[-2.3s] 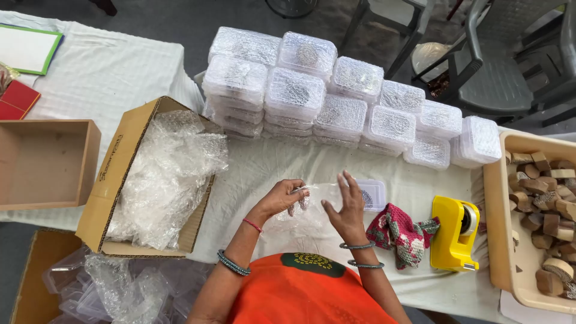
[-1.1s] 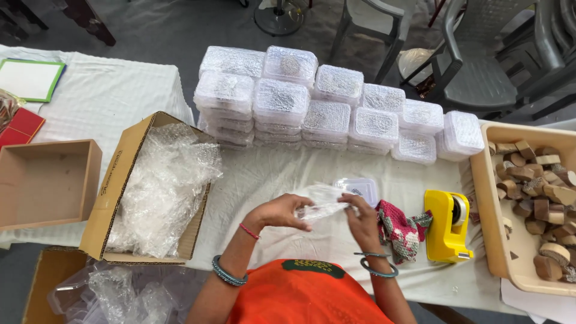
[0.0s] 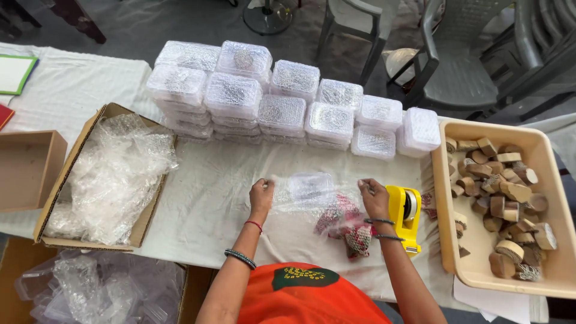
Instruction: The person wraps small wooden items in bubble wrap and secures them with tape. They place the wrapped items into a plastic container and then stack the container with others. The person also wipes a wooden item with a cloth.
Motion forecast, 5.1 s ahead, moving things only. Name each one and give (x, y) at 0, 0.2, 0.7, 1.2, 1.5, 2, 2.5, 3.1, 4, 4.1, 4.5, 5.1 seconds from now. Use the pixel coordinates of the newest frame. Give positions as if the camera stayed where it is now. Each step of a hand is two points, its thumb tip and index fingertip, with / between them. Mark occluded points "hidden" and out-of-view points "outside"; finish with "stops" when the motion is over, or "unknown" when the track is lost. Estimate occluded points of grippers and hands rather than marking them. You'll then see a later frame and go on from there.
clear bubble wrap sheet: (315, 194) (310, 189) (309, 182) (315, 181) (313, 183) (310, 180) (310, 178) (307, 182) (303, 193) (299, 192) (298, 180) (297, 184)
small clear plastic container with wooden block: (311, 189) (311, 189) (311, 189) (311, 189) (311, 189) (311, 189) (306, 184) (308, 184) (306, 188) (305, 189) (296, 190) (296, 190)
left hand: (273, 180)/(271, 183) (277, 192)/(278, 190) (265, 180)/(266, 184) (289, 191)/(275, 170) (274, 191)/(279, 178) (276, 204)/(266, 175) (275, 204)/(270, 172) (308, 206)/(310, 171) (299, 198)/(286, 167) (285, 178)/(278, 171) (262, 185)/(262, 188) (257, 203)/(251, 197)
right hand: (360, 182)/(361, 182) (353, 167)/(357, 169) (354, 186)/(353, 169) (350, 190)/(354, 165) (356, 194)/(356, 167) (350, 192)/(348, 169) (298, 196)/(301, 170) (303, 206)/(320, 169) (322, 188)/(324, 180) (326, 175)/(329, 185) (339, 179)/(346, 177) (354, 226)/(357, 199)

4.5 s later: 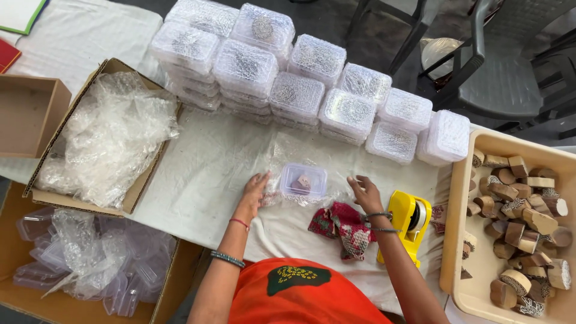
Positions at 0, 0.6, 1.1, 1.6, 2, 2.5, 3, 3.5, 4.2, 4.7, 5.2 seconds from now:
pink and grey knitted cloth: (346, 229) (353, 225) (353, 217) stops
left hand: (268, 173)/(267, 173) (261, 189)/(256, 181) (261, 181)/(255, 170) (303, 214)/(305, 192) (298, 211)/(304, 191) (291, 205)/(304, 190) (293, 204)/(305, 190) (292, 201)/(306, 183) (289, 187)/(299, 174) stops
right hand: (350, 178)/(357, 177) (356, 230)/(364, 203) (312, 196)/(314, 192) (315, 186)/(318, 185) (325, 196)/(323, 189) (318, 197)/(320, 179) (322, 162)/(325, 151) (308, 179)/(302, 167) (308, 183)/(301, 173) (325, 181)/(322, 177) (307, 189)/(312, 164)

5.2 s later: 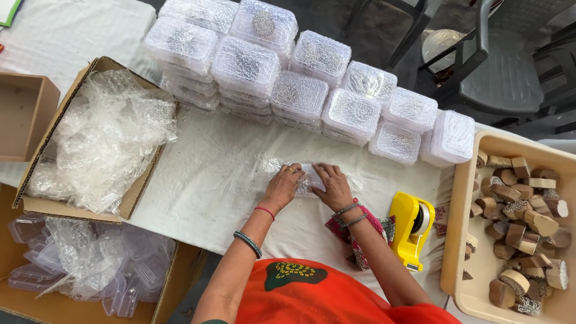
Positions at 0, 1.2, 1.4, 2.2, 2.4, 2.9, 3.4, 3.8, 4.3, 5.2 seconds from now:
clear bubble wrap sheet: (306, 178) (300, 179) (299, 178) (303, 179) (303, 179) (305, 181) (309, 181) (306, 181) (303, 182) (320, 186)
small clear plastic container with wooden block: (307, 180) (302, 179) (304, 178) (305, 180) (303, 179) (305, 182) (310, 181) (307, 181) (308, 183) (324, 187)
left hand: (296, 185)/(302, 173) (273, 184)/(274, 180) (262, 174)/(264, 158) (285, 186)/(287, 183) (300, 192)/(296, 170) (301, 192)/(301, 179) (301, 189)/(305, 176) (301, 189)/(305, 177) (301, 189)/(305, 179) (316, 194)/(322, 184)
right hand: (311, 190)/(316, 164) (312, 182)/(315, 175) (313, 182)/(315, 174) (312, 183)/(314, 175) (312, 183)/(314, 174) (313, 183)/(317, 167) (324, 184)/(325, 174) (337, 177)/(336, 152) (337, 183)/(336, 169) (437, 259)/(434, 257)

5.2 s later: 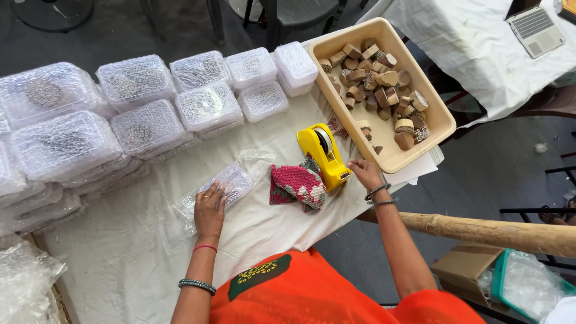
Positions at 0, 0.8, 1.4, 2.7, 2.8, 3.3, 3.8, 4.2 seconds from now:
strip of clear tape: (347, 167) (347, 167) (349, 184) (231, 185) (231, 185) (232, 183) (225, 190) (228, 189)
left hand: (227, 198)/(224, 186) (226, 198)/(224, 186) (226, 198)/(223, 186) (229, 202)/(203, 177) (229, 203)/(202, 177) (230, 203)/(206, 177) stops
right hand: (348, 164)/(346, 164) (349, 163)/(350, 167) (349, 183)/(349, 185) (229, 182)/(234, 185) (230, 181)/(235, 183) (231, 178)/(232, 181) (230, 181)/(225, 182) (233, 180)/(226, 180)

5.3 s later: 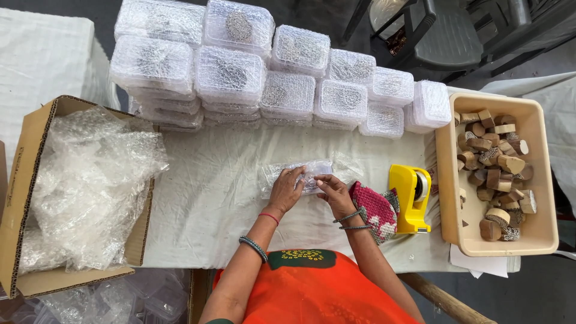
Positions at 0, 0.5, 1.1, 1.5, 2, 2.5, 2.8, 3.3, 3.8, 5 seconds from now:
left hand: (303, 181)/(304, 167) (304, 184)/(309, 177) (306, 182)/(305, 181) (306, 181)/(304, 180) (309, 191)/(304, 165) (305, 191)/(305, 174) (304, 191)/(305, 174) (303, 190)/(304, 173) (301, 191)/(304, 170) (305, 184)/(303, 174)
right hand: (320, 182)/(317, 178) (315, 185)/(313, 179) (315, 187)/(313, 182) (319, 185)/(315, 185) (319, 189)/(320, 193) (320, 177)/(319, 176) (312, 167)/(312, 167) (310, 168)/(314, 171) (308, 174)/(316, 177) (318, 179)/(318, 180)

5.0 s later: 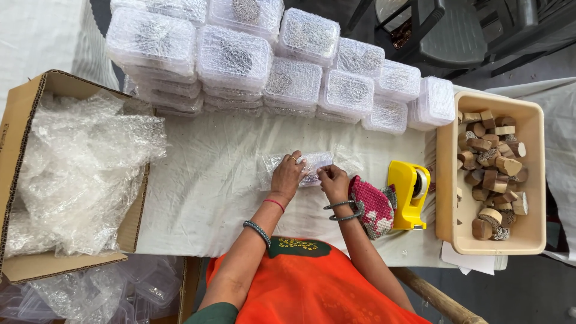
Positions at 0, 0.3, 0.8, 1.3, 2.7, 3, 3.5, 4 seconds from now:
left hand: (306, 174)/(304, 163) (304, 173)/(304, 162) (305, 173)/(304, 161) (301, 167)/(303, 162) (274, 157)/(259, 152) (272, 167)/(268, 165) (273, 165)/(267, 155) (266, 172)/(269, 161)
right hand: (319, 169)/(319, 171) (311, 168)/(315, 169) (311, 168)/(318, 169) (335, 177)/(341, 178) (286, 184)/(283, 170) (286, 174)/(284, 155) (284, 178)/(281, 169) (283, 178)/(283, 173)

